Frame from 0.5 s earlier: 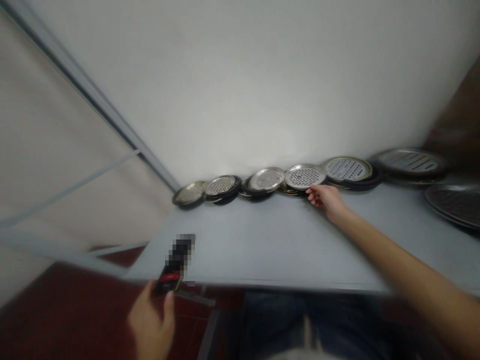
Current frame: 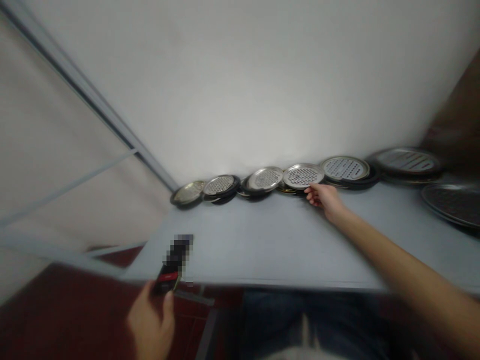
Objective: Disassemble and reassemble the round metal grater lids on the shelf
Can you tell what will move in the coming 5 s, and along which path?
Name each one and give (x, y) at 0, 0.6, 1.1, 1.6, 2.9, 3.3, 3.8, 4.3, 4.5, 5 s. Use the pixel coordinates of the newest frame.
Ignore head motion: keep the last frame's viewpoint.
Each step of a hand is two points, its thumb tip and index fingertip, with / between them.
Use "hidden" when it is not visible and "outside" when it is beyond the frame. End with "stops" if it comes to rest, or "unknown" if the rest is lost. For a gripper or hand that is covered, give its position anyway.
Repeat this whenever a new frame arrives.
silver perforated grater lid: (265, 179) (265, 179) (265, 179) (265, 179) (265, 179) (265, 179) (265, 179) (266, 180) (266, 180) (268, 193)
black-rimmed metal grater lid: (257, 187) (257, 187) (257, 187) (257, 187) (257, 187) (257, 187) (257, 187) (259, 188) (259, 189) (259, 199)
left hand: (169, 292)/(154, 279) (155, 295)/(146, 284) (221, 267)/(226, 271) (259, 194)/(262, 198) (258, 191)/(254, 191) (259, 191)/(253, 191) (261, 192)/(253, 193) (261, 195)/(252, 191) (261, 199)/(251, 191) (259, 216)/(247, 206)

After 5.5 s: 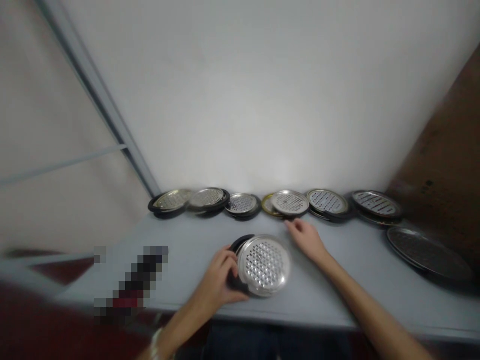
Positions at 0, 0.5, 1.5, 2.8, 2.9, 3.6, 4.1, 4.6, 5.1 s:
silver perforated grater lid: (264, 264) (281, 273) (290, 267) (288, 269) (287, 268) (289, 266) (289, 272) stops
black-rimmed metal grater lid: (249, 264) (243, 268) (235, 243) stops
left hand: (247, 301)/(234, 278) (228, 274)/(225, 275) (253, 276)/(257, 276) (280, 297)/(271, 282) (281, 298)/(271, 285) (280, 294)/(274, 290) (278, 298)/(273, 298) stops
right hand: (286, 224)/(293, 235) (302, 259)/(300, 252) (310, 278)/(309, 279) (311, 295)/(308, 294) (311, 294)/(308, 294) (305, 289)/(305, 289) (308, 292)/(307, 296) (321, 306)/(310, 300) (307, 294)/(309, 297)

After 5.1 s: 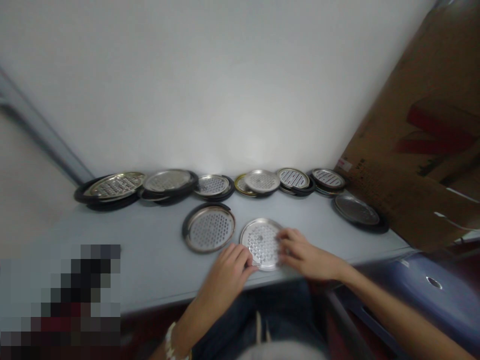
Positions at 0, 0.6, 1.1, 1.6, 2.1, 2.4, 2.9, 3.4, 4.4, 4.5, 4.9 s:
silver perforated grater lid: (263, 244) (259, 235) (261, 230) stops
small clear plastic strip: hidden hidden (246, 186) (244, 196) (243, 198) (243, 199) (242, 201) (241, 204) (242, 201) stops
left hand: (255, 269)/(251, 269) (248, 257)/(248, 257) (247, 188)/(243, 187) (245, 195)/(241, 198) (242, 196)/(244, 197) (243, 199)/(243, 202) (246, 203)/(240, 207) (241, 204)/(241, 208) stops
right hand: (281, 259)/(283, 260) (278, 238)/(277, 240) (248, 187)/(250, 190) (244, 195)/(245, 199) (240, 199)/(241, 208) (242, 197)/(243, 207) (243, 196)/(242, 203) (239, 205)/(247, 210) (246, 196)/(245, 200) (246, 196)/(245, 198) (244, 194)/(246, 202)

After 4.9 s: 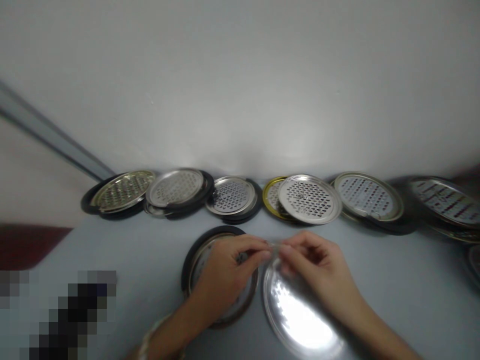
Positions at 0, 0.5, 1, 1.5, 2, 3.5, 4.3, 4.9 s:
small clear plastic strip: (275, 247) (274, 249) (270, 253) (270, 258) (272, 254) (268, 266) (274, 255) (275, 254)
left hand: (268, 252)/(273, 253) (265, 249)/(273, 260) (268, 252)/(271, 255) (278, 261)/(265, 259) (273, 259)/(278, 261) (269, 264)/(264, 255) (275, 268)/(273, 269) (275, 270)/(274, 278)
right hand: (278, 246)/(281, 254) (287, 246)/(277, 254) (272, 258)/(269, 265) (268, 266)/(266, 260) (272, 256)/(273, 255) (272, 273)/(260, 265) (281, 266)/(277, 269) (284, 266)/(276, 269)

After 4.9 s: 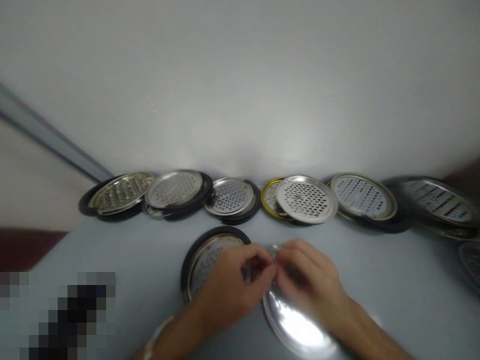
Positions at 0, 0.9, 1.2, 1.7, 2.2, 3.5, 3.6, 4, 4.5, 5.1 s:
small clear plastic strip: (274, 253) (268, 249) (274, 253) (274, 255) (275, 256) (274, 258) (273, 251) (271, 256) (270, 262) (274, 247)
left hand: (273, 268)/(273, 276) (267, 266)/(268, 266) (271, 265)/(273, 268) (270, 267)/(276, 268) (269, 269)/(275, 271) (262, 264)/(267, 264) (260, 263)/(266, 263) (261, 259)/(266, 261) (263, 257)/(265, 260) (273, 252)/(273, 259)
right hand: (282, 264)/(274, 267) (275, 260)/(266, 261) (276, 255)/(272, 265) (279, 258)/(273, 266) (281, 258)/(275, 268) (281, 252)/(272, 256) (283, 250)/(273, 250) (278, 257)/(271, 255) (280, 265)/(265, 266) (284, 243)/(280, 243)

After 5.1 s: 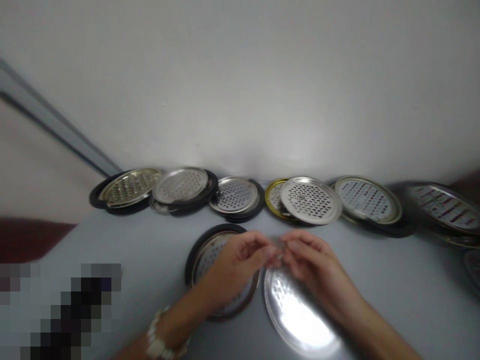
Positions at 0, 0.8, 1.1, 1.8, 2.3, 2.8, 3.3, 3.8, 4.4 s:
small clear plastic strip: (278, 245) (280, 246) (282, 260) (282, 257) (281, 249) (275, 253) (277, 249) (281, 255) (254, 222)
left hand: (277, 250)/(277, 256) (271, 250)/(273, 254) (279, 264)/(281, 269) (278, 261)/(278, 267) (276, 256)/(277, 262) (275, 255)/(275, 263) (278, 257)/(267, 264) (280, 265)/(277, 264) (252, 229)/(258, 236)
right hand: (288, 241)/(283, 241) (282, 243)/(281, 250) (290, 237)/(286, 249) (289, 237)/(286, 248) (288, 240)/(286, 253) (280, 254)/(276, 263) (281, 242)/(283, 249) (281, 251)/(285, 255) (277, 251)/(278, 258)

